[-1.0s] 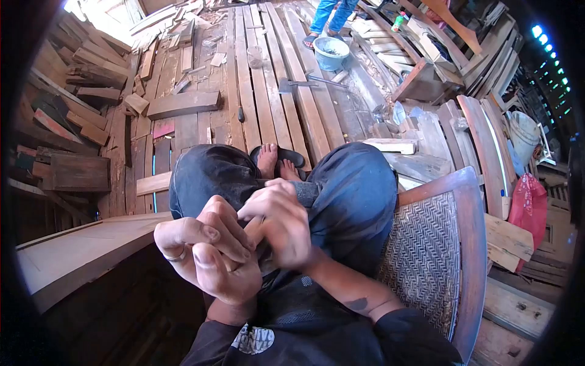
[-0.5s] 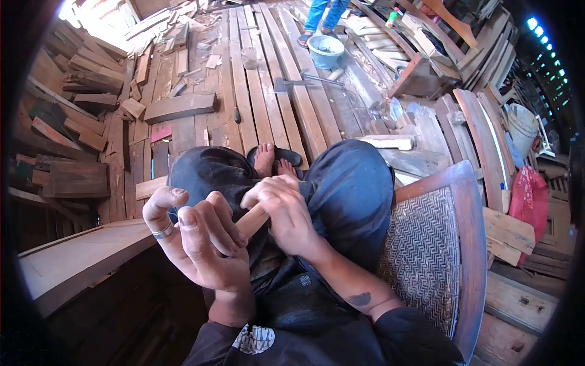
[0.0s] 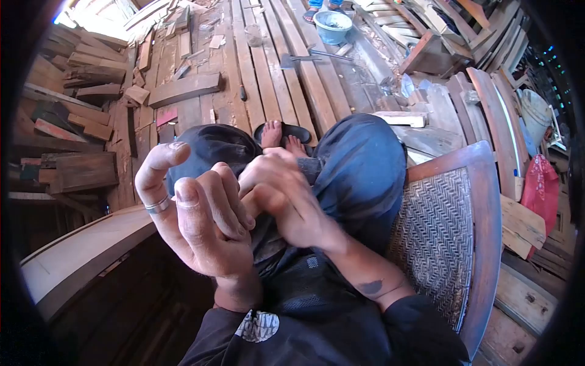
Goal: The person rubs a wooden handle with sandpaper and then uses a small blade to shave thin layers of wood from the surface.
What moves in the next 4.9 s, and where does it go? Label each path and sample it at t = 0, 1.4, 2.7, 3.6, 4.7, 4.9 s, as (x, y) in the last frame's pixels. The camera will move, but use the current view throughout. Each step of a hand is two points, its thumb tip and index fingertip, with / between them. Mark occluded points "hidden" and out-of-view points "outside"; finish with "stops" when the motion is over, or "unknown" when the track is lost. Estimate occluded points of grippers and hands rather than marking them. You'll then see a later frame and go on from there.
wooden tool handle with metal head: (250, 207) (239, 217) (228, 220) (236, 214) (241, 221) (243, 208)
left hand: (169, 181)/(176, 130) (137, 255)/(191, 210) (156, 272)/(218, 239) (155, 275)/(220, 237) (150, 245)/(177, 230) (153, 245)/(177, 224)
right hand: (260, 183)/(252, 190) (256, 194)/(252, 192) (265, 192)/(250, 207) (256, 192)/(248, 199) (252, 200)/(246, 211) (278, 160)/(271, 177)

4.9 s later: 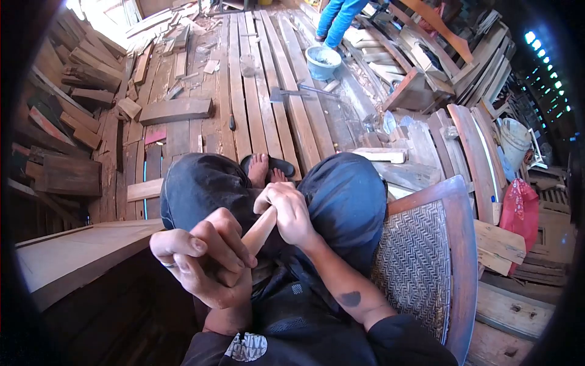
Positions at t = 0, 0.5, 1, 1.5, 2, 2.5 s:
wooden tool handle with metal head: (258, 233) (253, 246) (251, 237) (251, 242) (254, 236) (255, 235)
small piece of sandpaper: (271, 207) (282, 202) (268, 213) (268, 215) (267, 216) (270, 209)
left hand: (173, 262)/(194, 245) (180, 277)/(202, 255) (171, 269)/(190, 246) (175, 269)/(197, 253) (188, 253)/(211, 244) (168, 247)/(192, 237)
right hand: (273, 193)/(264, 208) (264, 225)/(248, 236) (267, 206)/(258, 216) (258, 222)/(251, 229) (268, 209)/(259, 222) (270, 201)/(256, 213)

